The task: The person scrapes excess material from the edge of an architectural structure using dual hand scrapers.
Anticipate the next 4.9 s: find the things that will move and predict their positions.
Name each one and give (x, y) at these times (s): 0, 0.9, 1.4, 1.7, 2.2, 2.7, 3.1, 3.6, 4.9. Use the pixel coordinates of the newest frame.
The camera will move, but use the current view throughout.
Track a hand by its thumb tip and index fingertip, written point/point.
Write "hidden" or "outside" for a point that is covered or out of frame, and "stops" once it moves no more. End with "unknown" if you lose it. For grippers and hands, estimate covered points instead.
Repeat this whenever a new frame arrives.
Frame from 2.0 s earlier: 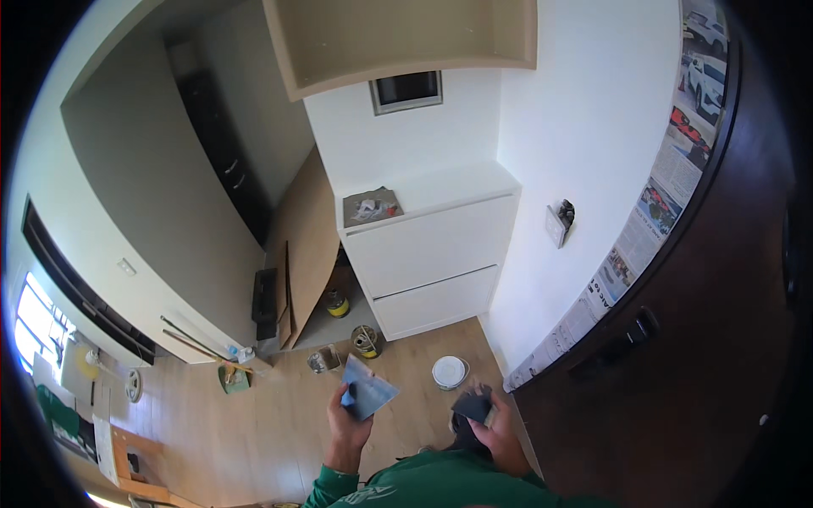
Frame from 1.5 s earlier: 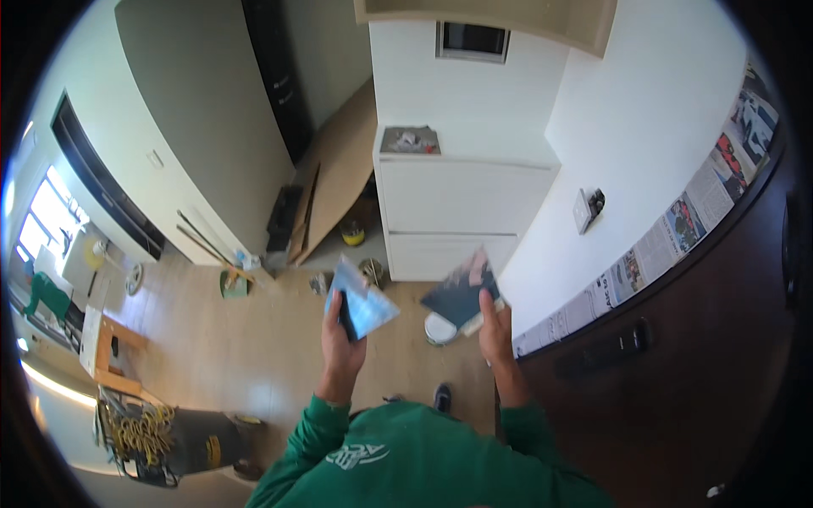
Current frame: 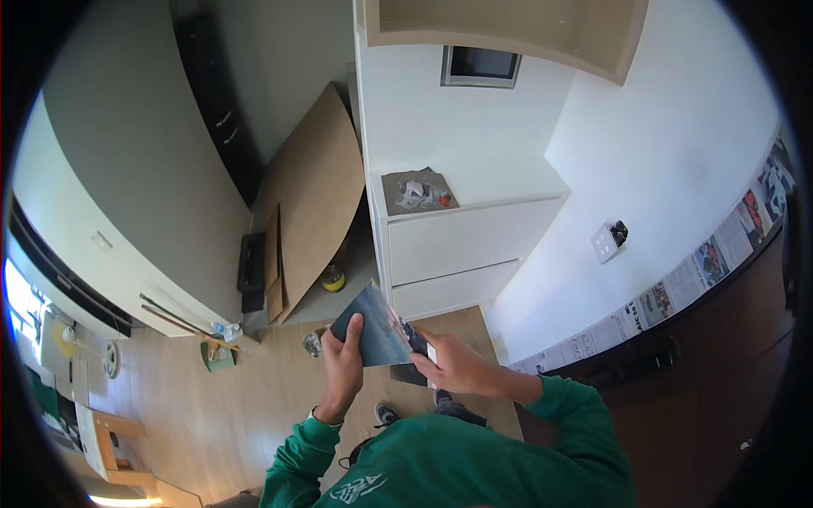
steel scraper with pink putty: (372, 330) (347, 273) (337, 242) (348, 235) (352, 234) (339, 248) (356, 280) (355, 278) (358, 242)
steel scraper with white grip edge: (415, 340) (436, 272) (424, 254) (427, 220) (405, 231) (439, 291) (465, 283) (461, 290) (416, 292)
left hand: (357, 316)/(366, 323) (329, 264)/(337, 257) (321, 236)/(332, 231) (335, 229)/(342, 226) (345, 229)/(347, 231) (333, 258)/(323, 245) (339, 278)/(345, 275) (339, 275)/(346, 274) (357, 235)/(359, 240)
right hand: (413, 358)/(403, 326) (446, 268)/(441, 273) (436, 253)/(432, 249) (436, 230)/(430, 222) (407, 243)/(404, 231) (447, 285)/(445, 277) (470, 288)/(463, 286) (450, 285)/(441, 296) (390, 275)/(389, 296)

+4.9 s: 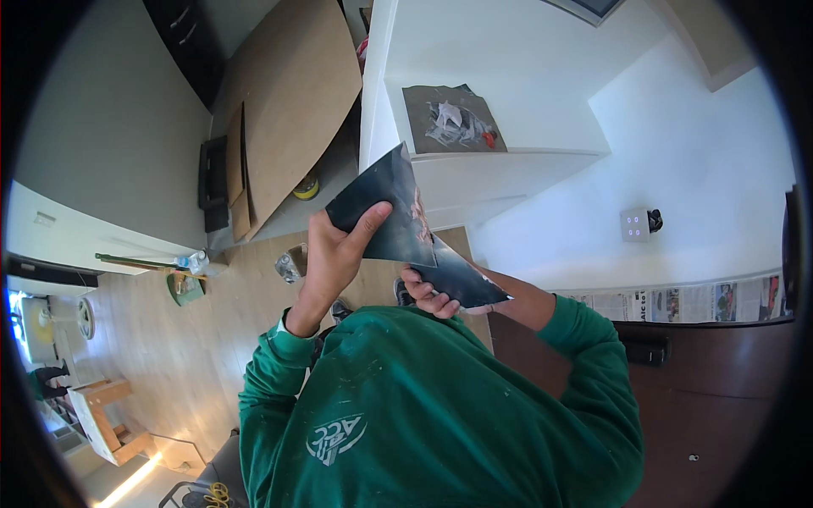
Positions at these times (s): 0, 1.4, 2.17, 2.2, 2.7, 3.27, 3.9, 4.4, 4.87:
steel scraper with pink putty: (385, 212) (236, 449) (159, 446) (153, 444) (97, 407) (72, 392) (60, 384) (56, 368) (55, 361)
steel scraper with white grip edge: (457, 277) (229, 409) (180, 433) (171, 419) (88, 382) (70, 377) (65, 372) (62, 358) (61, 351)
left hand: (388, 205)/(384, 204) (230, 462)/(226, 445) (159, 454)/(157, 445) (152, 453)/(150, 444) (96, 415)/(96, 407) (69, 396)/(72, 390) (57, 384)/(60, 381) (52, 367)/(57, 365) (51, 360)/(56, 358)
right hand: (420, 247)/(419, 280) (234, 406)/(217, 393) (173, 430)/(173, 421) (168, 417)/(171, 408) (94, 389)/(95, 393) (71, 381)/(76, 391) (67, 379)/(72, 385) (60, 361)/(70, 374) (59, 357)/(70, 369)

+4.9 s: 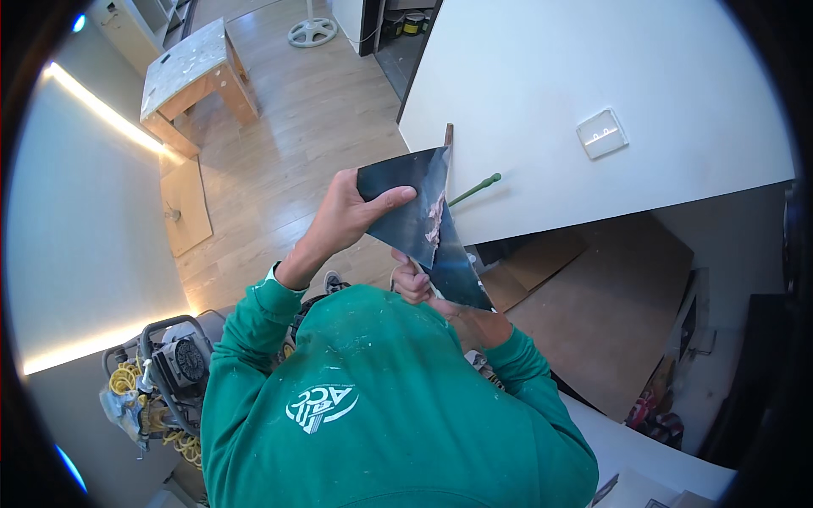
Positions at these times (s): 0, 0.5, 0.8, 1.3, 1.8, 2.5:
steel scraper with pink putty: (406, 203) (373, 165) (364, 163) (398, 179) (440, 218) (409, 199)
steel scraper with white grip edge: (456, 264) (453, 244) (448, 241) (445, 253) (462, 260) (444, 199)
left hand: (411, 192)/(402, 188) (366, 154)/(373, 152) (355, 152)/(361, 151) (402, 170)/(396, 172) (443, 213)/(432, 207) (407, 187)/(411, 181)
right hand: (429, 233)/(406, 265) (434, 223)/(418, 251) (424, 231)/(415, 251) (418, 223)/(405, 255) (407, 243)/(411, 260) (457, 195)/(450, 191)

